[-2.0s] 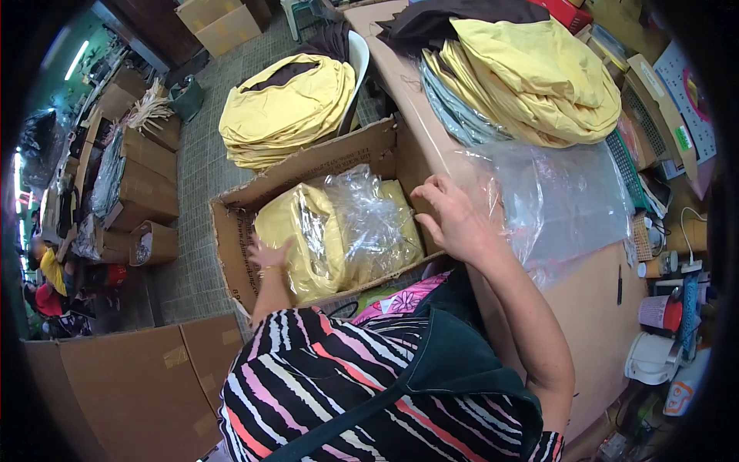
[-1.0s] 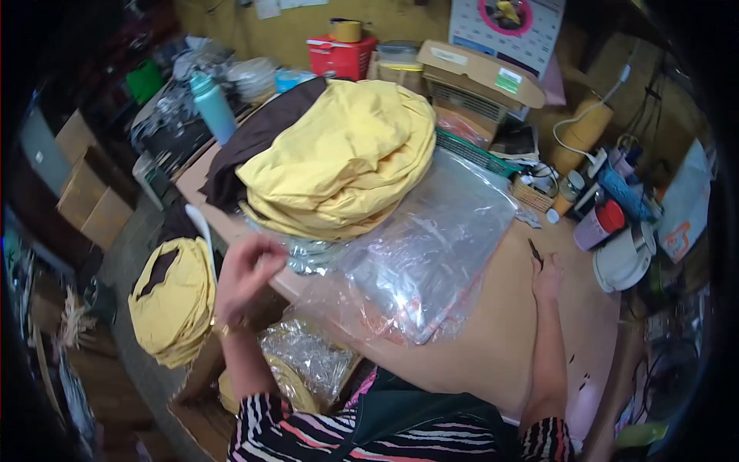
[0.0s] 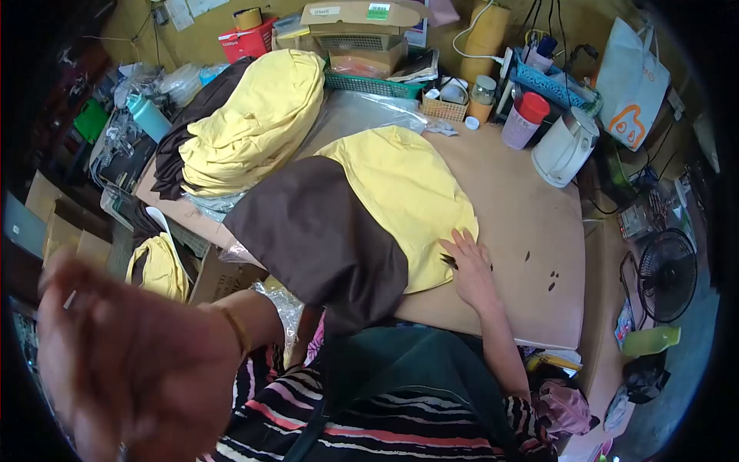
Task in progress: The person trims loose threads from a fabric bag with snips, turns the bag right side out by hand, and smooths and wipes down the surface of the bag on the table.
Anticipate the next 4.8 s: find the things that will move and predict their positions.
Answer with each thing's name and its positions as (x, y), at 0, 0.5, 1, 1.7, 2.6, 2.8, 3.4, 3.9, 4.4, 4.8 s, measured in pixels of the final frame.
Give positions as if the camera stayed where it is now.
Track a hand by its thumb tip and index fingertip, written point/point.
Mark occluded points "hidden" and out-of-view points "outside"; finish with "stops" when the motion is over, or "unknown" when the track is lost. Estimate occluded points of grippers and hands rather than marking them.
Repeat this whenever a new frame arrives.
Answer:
black thread snips: (450, 261) (539, 207) (501, 226) (430, 257) (491, 203) (486, 205) (461, 172) (464, 188) (464, 204) (468, 191)
yellow fabric bag with dark brown lining: (364, 219) (444, 256) (530, 144) (467, 224) (462, 235) (460, 238) (479, 237) (469, 236) (474, 243) (480, 244)
left hand: (180, 389)/(149, 338) (346, 346)/(254, 230) (377, 94)/(365, 56) (409, 273)/(410, 231) (436, 279)/(434, 260) (362, 151)/(343, 143) (397, 163)/(402, 166) (380, 157)/(387, 155) (412, 176)/(420, 184) (427, 210)/(425, 190)
right hand: (459, 260)/(448, 242) (531, 208)/(541, 200) (645, 106)/(637, 90) (433, 254)/(440, 244) (480, 199)/(481, 197) (477, 200)/(476, 205) (435, 180)/(441, 184) (437, 188)/(444, 192) (434, 197)/(438, 202) (450, 177)/(452, 185)

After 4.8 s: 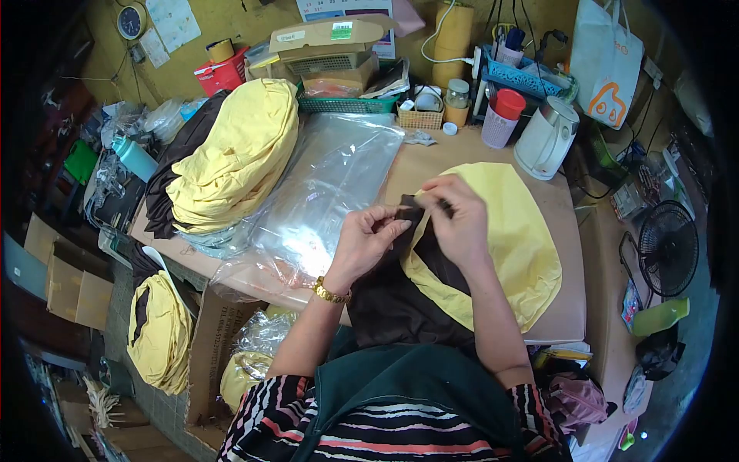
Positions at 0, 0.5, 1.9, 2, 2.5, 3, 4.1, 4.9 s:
black thread snips: (442, 204) (422, 199) (440, 196) (434, 202) (437, 202) (437, 210) (435, 217) (435, 194)
left hand: (407, 227)/(403, 206) (376, 215)/(378, 208) (379, 203)/(379, 191) (398, 208)/(394, 196) (364, 187)/(365, 183) (411, 219)/(412, 217) (397, 210)/(399, 215) (382, 196)/(390, 207)
right hand: (424, 192)/(427, 199) (401, 218)/(400, 215) (413, 204)/(420, 205) (408, 210)/(416, 211) (409, 206)/(418, 211) (415, 211)/(422, 203) (409, 224)/(413, 225) (423, 200)/(433, 195)

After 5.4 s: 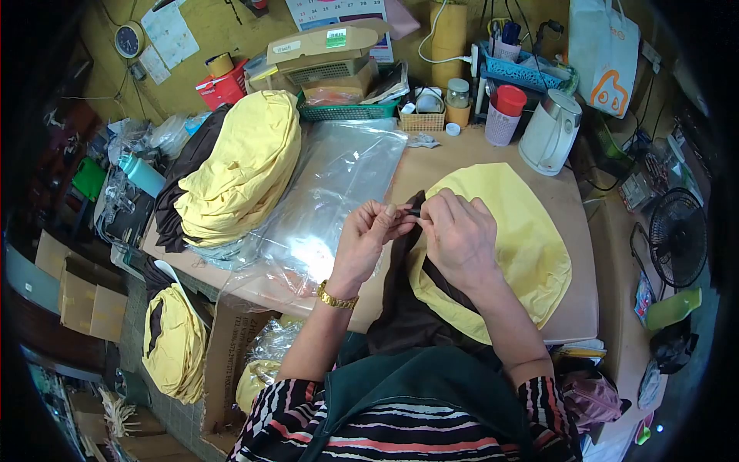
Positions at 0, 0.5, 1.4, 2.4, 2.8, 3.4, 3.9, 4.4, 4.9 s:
black thread snips: (416, 213) (447, 198) (422, 215) (443, 210) (443, 214) (421, 217) (418, 227) (437, 220) (443, 224)
yellow fabric bag with dark brown lining: (462, 283) (461, 262) (460, 277) (461, 265) (458, 267) (459, 279) (458, 286) (458, 273) (459, 276)
left hand: (389, 204)/(399, 212) (371, 201)/(383, 214) (385, 208)/(392, 220) (387, 220)/(394, 232) (404, 231)/(402, 225) (384, 219)/(389, 230) (384, 220)/(388, 231) (346, 216)/(350, 224) (351, 202)/(356, 216)
right hand: (425, 223)/(431, 215) (422, 211)/(429, 206) (425, 218)/(436, 202) (415, 219)/(430, 218) (419, 219)/(436, 218) (424, 227)/(433, 204) (422, 234)/(433, 227) (415, 228)/(420, 232) (420, 226)/(428, 234)

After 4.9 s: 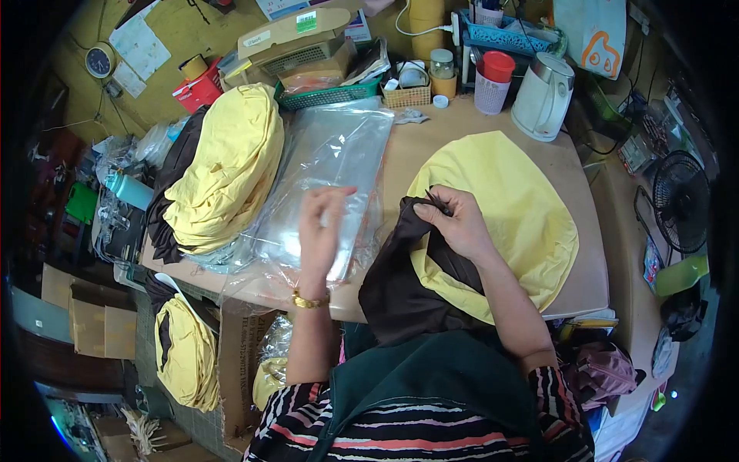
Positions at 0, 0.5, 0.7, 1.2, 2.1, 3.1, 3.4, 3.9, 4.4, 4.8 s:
black thread snips: (439, 203) (440, 206) (438, 206) (435, 208) (428, 203) (437, 189) (476, 167) (472, 170) (482, 166) (482, 168)
yellow fabric bag with dark brown lining: (462, 258) (466, 259) (467, 259) (467, 263) (466, 272) (464, 249) (477, 238) (481, 238) (483, 242) (485, 243)
left hand: (337, 191)/(345, 205) (363, 201)/(363, 214) (328, 193)/(342, 194) (385, 206)/(391, 216) (382, 205)/(388, 218) (302, 193)/(324, 188) (337, 205)/(344, 224) (397, 212)/(400, 212) (420, 220)/(418, 208) (402, 215)/(405, 223)
right hand: (415, 209)/(424, 216) (415, 210)/(421, 216) (414, 209)/(420, 215) (410, 212)/(418, 215) (425, 208)/(437, 192) (414, 191)/(418, 193) (456, 160)/(458, 168) (449, 163)/(456, 172) (458, 159)/(462, 171) (460, 160)/(463, 172)

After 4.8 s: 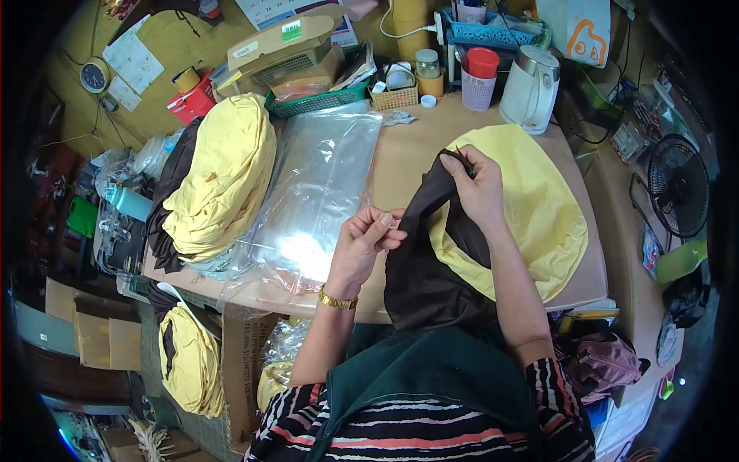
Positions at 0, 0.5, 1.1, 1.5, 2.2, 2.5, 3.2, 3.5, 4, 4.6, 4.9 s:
black thread snips: (465, 163) (468, 162) (473, 162) (467, 165) (462, 167) (416, 205) (417, 192) (418, 198) (418, 184) (419, 192) (394, 205)
yellow fabric bag with dark brown lining: (472, 237) (475, 239) (478, 238) (474, 238) (481, 237) (479, 242) (478, 227) (472, 226) (481, 221) (475, 215) (469, 215)
left hand: (388, 213)/(392, 222) (380, 210)/(386, 212) (360, 207)/(366, 218) (404, 204)/(405, 196) (390, 204)/(400, 210) (389, 205)/(400, 210) (374, 247)/(369, 257) (356, 225)/(360, 233) (365, 224)/(371, 220) (372, 218)/(380, 224) (372, 217)/(381, 224)
right hand: (443, 157)/(447, 168) (445, 157)/(453, 172) (449, 155)/(455, 169) (443, 159)/(449, 172) (446, 173)/(456, 158) (428, 217)/(428, 202) (416, 197)/(420, 193) (407, 199)/(418, 190) (419, 185)/(426, 178) (418, 198)/(421, 184) (398, 211)/(398, 198)

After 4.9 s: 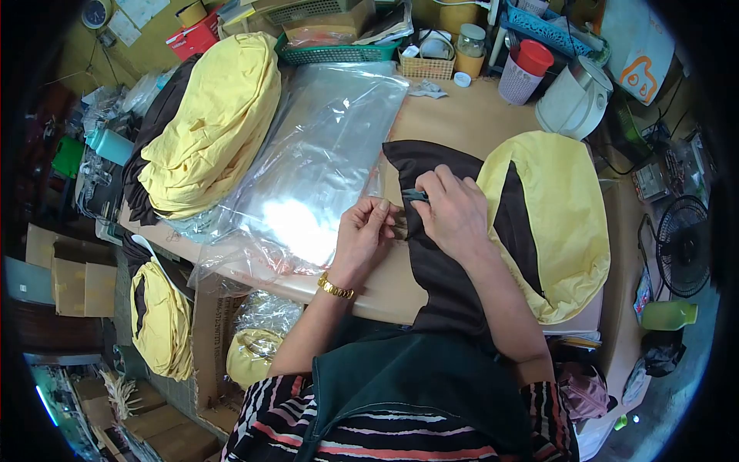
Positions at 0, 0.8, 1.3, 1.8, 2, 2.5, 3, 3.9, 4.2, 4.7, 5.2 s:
black thread snips: (416, 195) (412, 186) (438, 166) (436, 186) (429, 217) (446, 185) (465, 175) (430, 221) (428, 216) (422, 227) (426, 221)
left hand: (385, 203)/(394, 212) (389, 205)/(399, 216) (400, 199)/(398, 200) (387, 223)/(389, 236) (392, 221)/(394, 236) (406, 211)/(397, 207) (397, 236)/(386, 225) (404, 229)/(406, 241) (404, 226)/(406, 238) unknown
right hand: (419, 203)/(424, 189) (417, 195)/(424, 180) (420, 173)/(438, 156) (429, 190)/(434, 175) (435, 224)/(438, 206) (426, 196)/(441, 179) (446, 177)/(461, 162) (433, 229)/(434, 215) (428, 223)/(434, 206) (426, 230)/(429, 211) (419, 224)/(430, 202)

